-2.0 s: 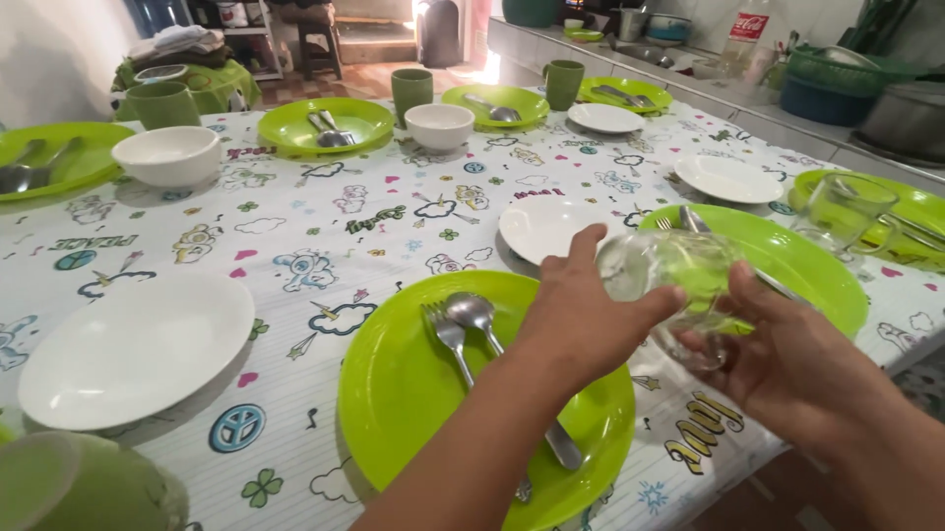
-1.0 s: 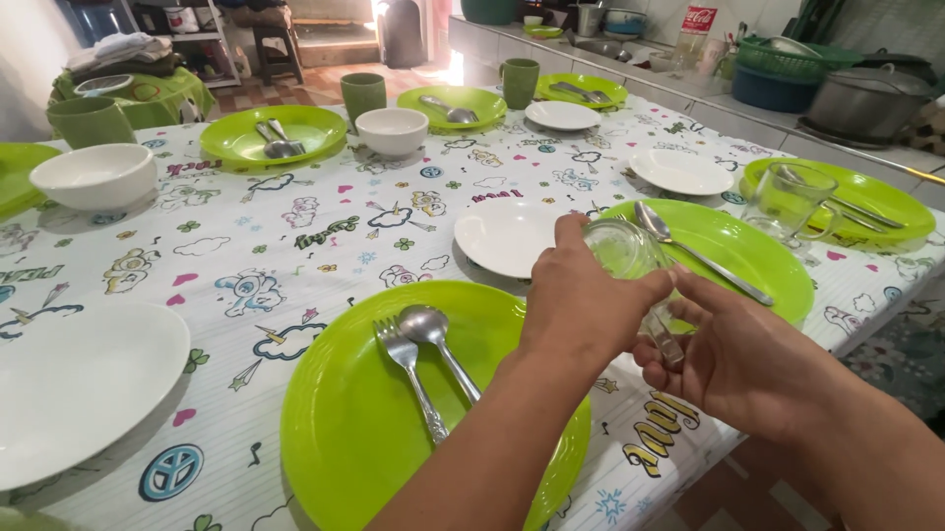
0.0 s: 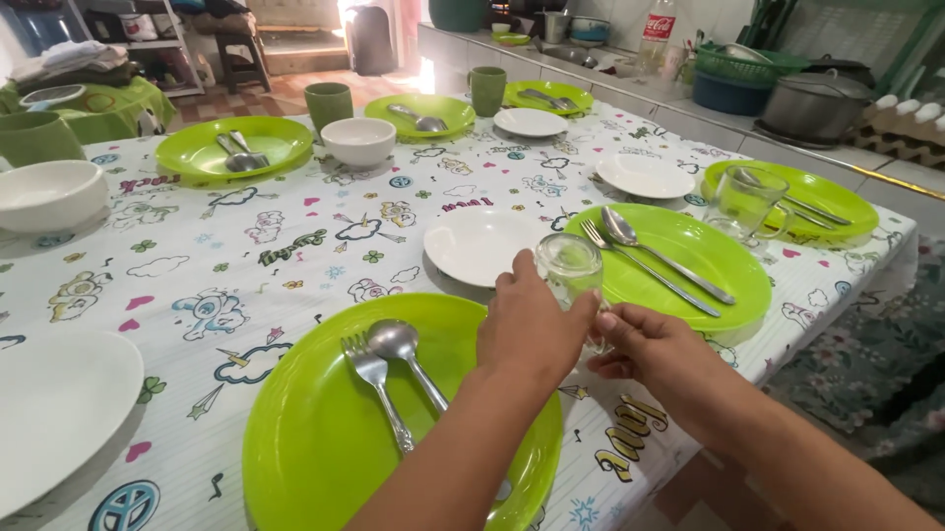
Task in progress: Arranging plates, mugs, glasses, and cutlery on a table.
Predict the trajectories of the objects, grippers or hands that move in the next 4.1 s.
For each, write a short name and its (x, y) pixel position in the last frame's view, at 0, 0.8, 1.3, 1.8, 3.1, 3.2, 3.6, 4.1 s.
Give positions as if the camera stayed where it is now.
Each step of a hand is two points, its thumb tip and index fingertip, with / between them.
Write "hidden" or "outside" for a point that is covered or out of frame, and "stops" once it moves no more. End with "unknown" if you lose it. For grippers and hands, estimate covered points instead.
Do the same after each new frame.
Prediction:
lime green plate: (399, 420) (429, 431) (434, 425) (424, 417) (424, 417) (424, 417) (424, 417) (409, 416)
left hand: (595, 299)/(524, 257) (314, 330)/(298, 307) (310, 363)/(313, 327) (361, 304)/(339, 258) (434, 258)/(420, 255) (428, 257)/(411, 251) (407, 261)/(395, 259) (362, 283)/(351, 276)
right hand: (605, 319)/(579, 329) (542, 379)/(542, 397) (538, 387)/(539, 397) (576, 337)/(611, 348) (601, 324)/(609, 346) (600, 322)/(608, 345) (603, 333)/(632, 333) (538, 390)/(526, 397)

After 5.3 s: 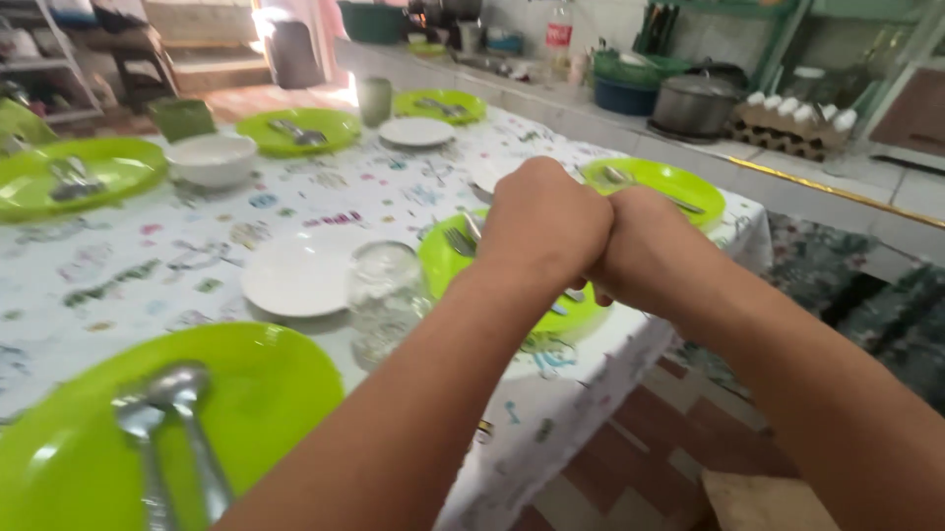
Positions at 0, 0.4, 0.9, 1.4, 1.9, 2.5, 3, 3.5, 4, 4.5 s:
slim metal fork: (461, 243) (461, 243) (525, 265) (513, 271) (511, 275) (519, 277) (524, 278) (521, 281) (511, 279) (511, 279)
metal spoon: (519, 256) (519, 256) (521, 254) (518, 258) (516, 261) (532, 259) (536, 265) (532, 268) stops
left hand: (585, 197)/(573, 220) (542, 271)/(530, 279) (504, 262)/(478, 275) (499, 267)/(470, 279) (493, 266)/(472, 274) (493, 267)/(480, 277) (503, 271)/(506, 291) (504, 270)/(506, 290) (484, 246)/(478, 258) (574, 206)/(558, 211)
right hand: (563, 257)/(581, 279) (582, 260)/(585, 273) (521, 265)/(531, 259) (514, 267)/(523, 260) (515, 267)/(526, 262) (531, 257)/(539, 271) (532, 257)/(533, 274) (525, 260)/(528, 277) (534, 245)/(536, 255) (637, 199)/(635, 179)

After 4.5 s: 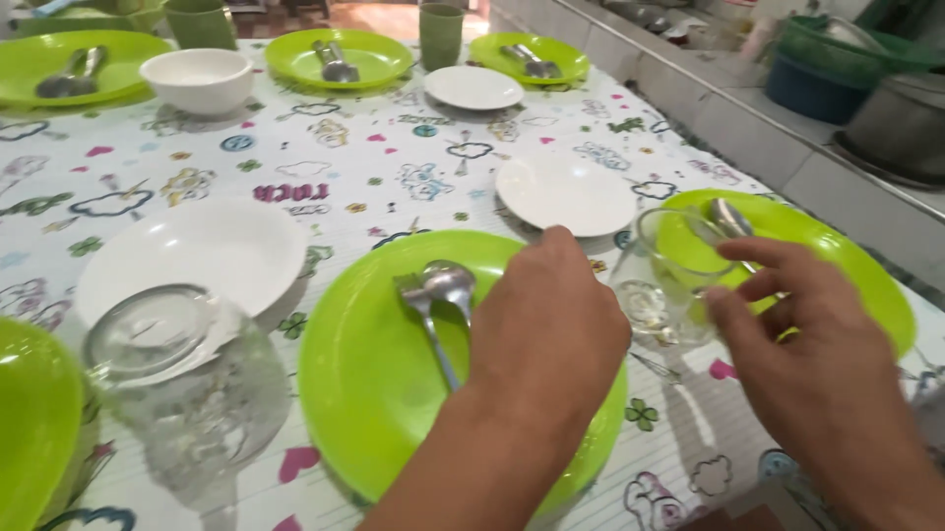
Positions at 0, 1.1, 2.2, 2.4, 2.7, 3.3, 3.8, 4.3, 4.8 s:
smooth clear glass mug: (672, 280) (678, 240) (660, 270) stops
metal spoon: (735, 226) (735, 226) (735, 226) (735, 226) (735, 226) (823, 247) (820, 262) (795, 258) (814, 268)
left hand: (585, 284)/(562, 279) (731, 239)/(633, 193) (840, 349)/(807, 240) (866, 345)/(845, 286) (841, 323)/(825, 288) (808, 334)/(783, 303) (799, 313)/(757, 280) (818, 343)/(782, 304) (834, 373)/(798, 326)
right hand: (717, 300)/(732, 259) (710, 302)/(694, 300) (860, 366)/(844, 346) (878, 270)/(847, 277) (823, 277)/(810, 279) (795, 314)/(790, 297) (816, 292)/(826, 274) (789, 305)/(805, 293) (825, 295)/(828, 300)

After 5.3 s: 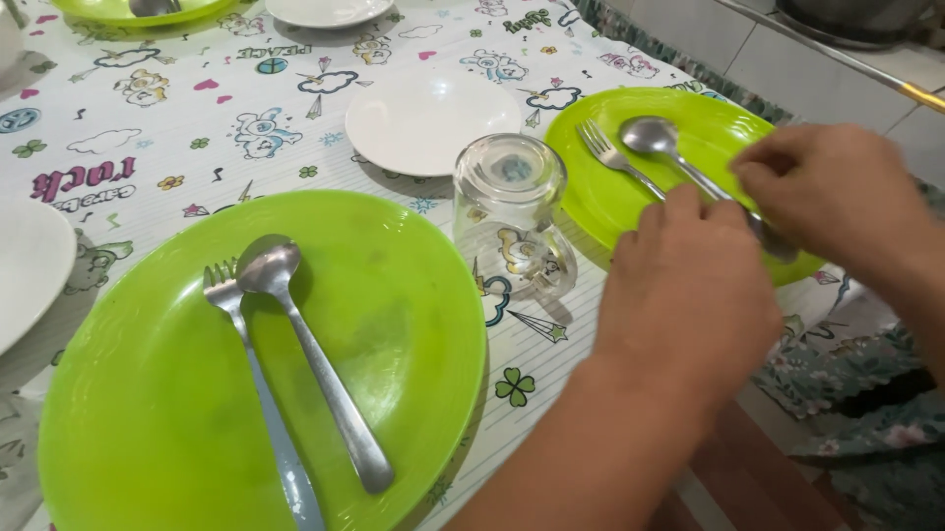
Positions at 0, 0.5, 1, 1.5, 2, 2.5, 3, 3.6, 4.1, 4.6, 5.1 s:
metal fork: (632, 170) (626, 169) (651, 183) (657, 178) stops
left hand: (737, 273)/(721, 237) (690, 270)/(669, 221) (681, 274)/(672, 238) (414, 309)/(420, 286) (208, 359)/(215, 314) (116, 337)/(127, 330) (144, 336)/(145, 323) (414, 286)/(351, 275) (499, 227)/(420, 179) (674, 108)/(639, 80) (584, 111)/(532, 97)
right hand: (742, 174)/(748, 164) (658, 203)/(672, 192) (684, 188)/(679, 181) (495, 294)/(479, 280) (251, 393)/(210, 341) (151, 347)/(138, 326) (203, 318)/(196, 314) (473, 260)/(378, 288) (519, 185)/(462, 194) (690, 79)/(669, 84) (479, 58)/(429, 33)

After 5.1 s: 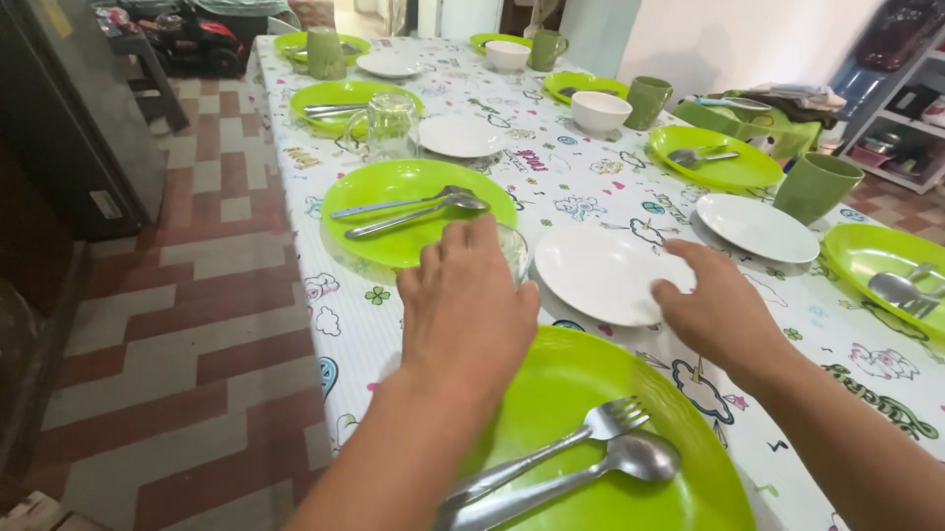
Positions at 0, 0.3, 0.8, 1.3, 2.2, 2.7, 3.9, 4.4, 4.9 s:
smooth clear glass mug: (509, 254) (500, 249) (450, 272) stops
wide metal fork: (924, 304) (924, 304) (924, 304) (924, 304) (924, 304) (924, 304) (924, 304) (924, 304) (917, 283)
large metal spoon: (901, 285) (901, 285) (901, 285) (901, 285) (901, 285) (901, 285) (901, 285) (901, 285) (873, 271)
left hand: (517, 288)/(486, 224) (514, 276)/(468, 215) (570, 251)/(546, 200) (791, 283)/(757, 243) (745, 287)/(706, 268) (732, 294)/(701, 278) (773, 300)/(732, 299) (890, 303)/(864, 287) (937, 294)/(914, 295)
right hand: (654, 290)/(658, 249) (648, 306)/(667, 276) (642, 283)/(650, 258) (722, 264)/(726, 224) (749, 252)/(743, 247) (722, 258)/(732, 249) (776, 269)/(733, 243) (911, 277)/(881, 244) (889, 273)/(857, 268)

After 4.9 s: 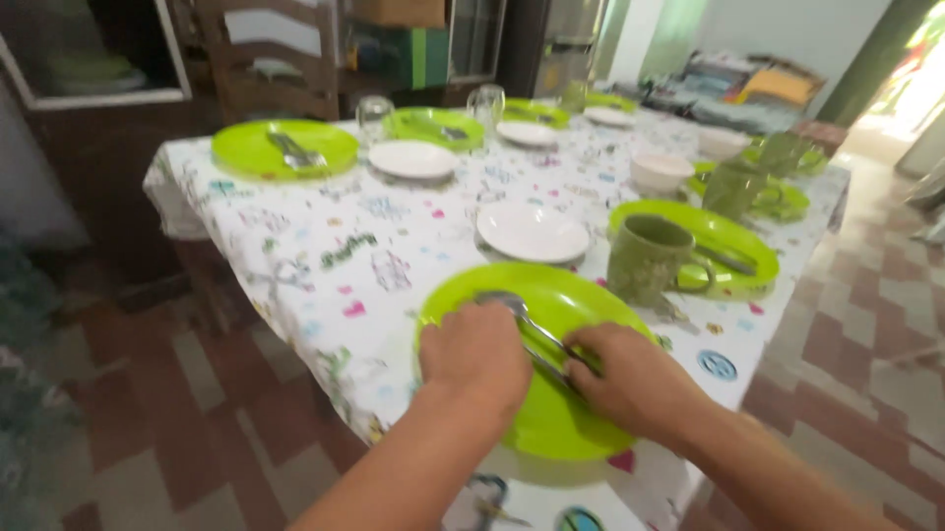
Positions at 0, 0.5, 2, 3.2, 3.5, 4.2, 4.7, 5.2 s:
wide metal fork: (543, 366) (548, 378) (515, 361) (514, 359) (504, 342) stops
large metal spoon: (539, 327) (539, 327) (540, 326) (522, 322) stops
olive green ceramic mug: (651, 261) (651, 261) (651, 261) (651, 261) (651, 261) (639, 250) (654, 228) (631, 245)
left hand: (508, 351)/(507, 346) (527, 352)/(512, 350) (531, 375)/(498, 350) (532, 374)/(496, 348) (533, 357)/(505, 312) (651, 295)/(628, 266) (687, 254)/(638, 198) (698, 225)/(640, 195)
right hand: (574, 372)/(570, 350) (566, 358)/(571, 353) (559, 341)/(533, 322) (544, 334)/(518, 317) (549, 330)/(531, 306) (656, 268)/(653, 226) (687, 195)/(671, 204) (670, 235)/(640, 244)

